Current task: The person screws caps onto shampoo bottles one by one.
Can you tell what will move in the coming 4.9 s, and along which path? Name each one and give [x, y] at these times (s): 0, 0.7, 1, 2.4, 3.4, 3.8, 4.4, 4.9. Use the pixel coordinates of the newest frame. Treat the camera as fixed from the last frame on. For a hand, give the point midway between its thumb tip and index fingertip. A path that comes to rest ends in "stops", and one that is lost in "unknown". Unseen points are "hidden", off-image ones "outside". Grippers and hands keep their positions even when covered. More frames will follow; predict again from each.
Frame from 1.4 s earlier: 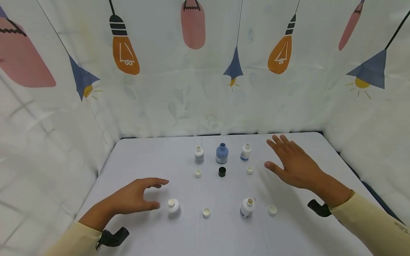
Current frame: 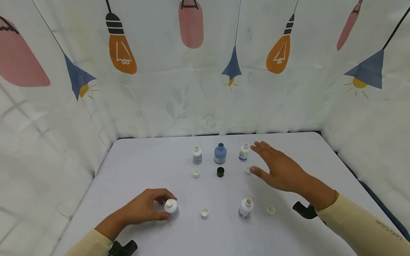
right hand: [246, 159] [234, 168] [230, 171] [210, 187] [196, 202] [194, 208] [194, 215] [196, 215]

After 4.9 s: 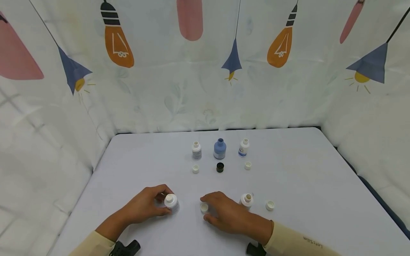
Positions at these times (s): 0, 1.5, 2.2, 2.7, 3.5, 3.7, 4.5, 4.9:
white screw cap: [204, 207] [201, 198] [193, 195] [186, 196] [179, 197] [177, 197] stops
right hand: [195, 211] [192, 201] [185, 200] [178, 200] [172, 201] [170, 202] [167, 200] [163, 200]

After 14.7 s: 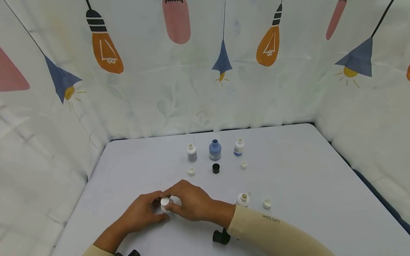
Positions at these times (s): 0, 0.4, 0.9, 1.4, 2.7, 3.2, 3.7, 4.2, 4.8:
small white bottle: [167, 208] [168, 205] [163, 200] [156, 189] [140, 169] [138, 167] [140, 164] [141, 161] [143, 159]
white screw cap: [165, 202] [166, 199] [159, 192] [151, 182] [136, 163] [134, 160] [136, 157] [138, 153] [140, 151]
left hand: [162, 213] [162, 210] [157, 204] [148, 193] [132, 175] [129, 172] [131, 168] [133, 166] [134, 164]
right hand: [155, 205] [161, 200] [169, 197] [174, 193] [197, 182] [207, 175] [216, 174] [225, 172] [234, 171]

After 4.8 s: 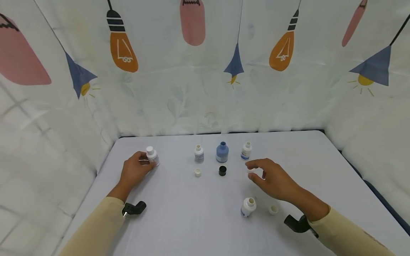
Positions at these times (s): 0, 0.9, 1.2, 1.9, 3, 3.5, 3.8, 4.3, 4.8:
left hand: [142, 161] [141, 162] [137, 164] [161, 177] [210, 197] [220, 203] [224, 204] [229, 206] [235, 208]
right hand: [243, 174] [250, 175] [255, 176] [262, 182] [266, 191] [264, 198] [264, 201] [265, 208] [266, 212]

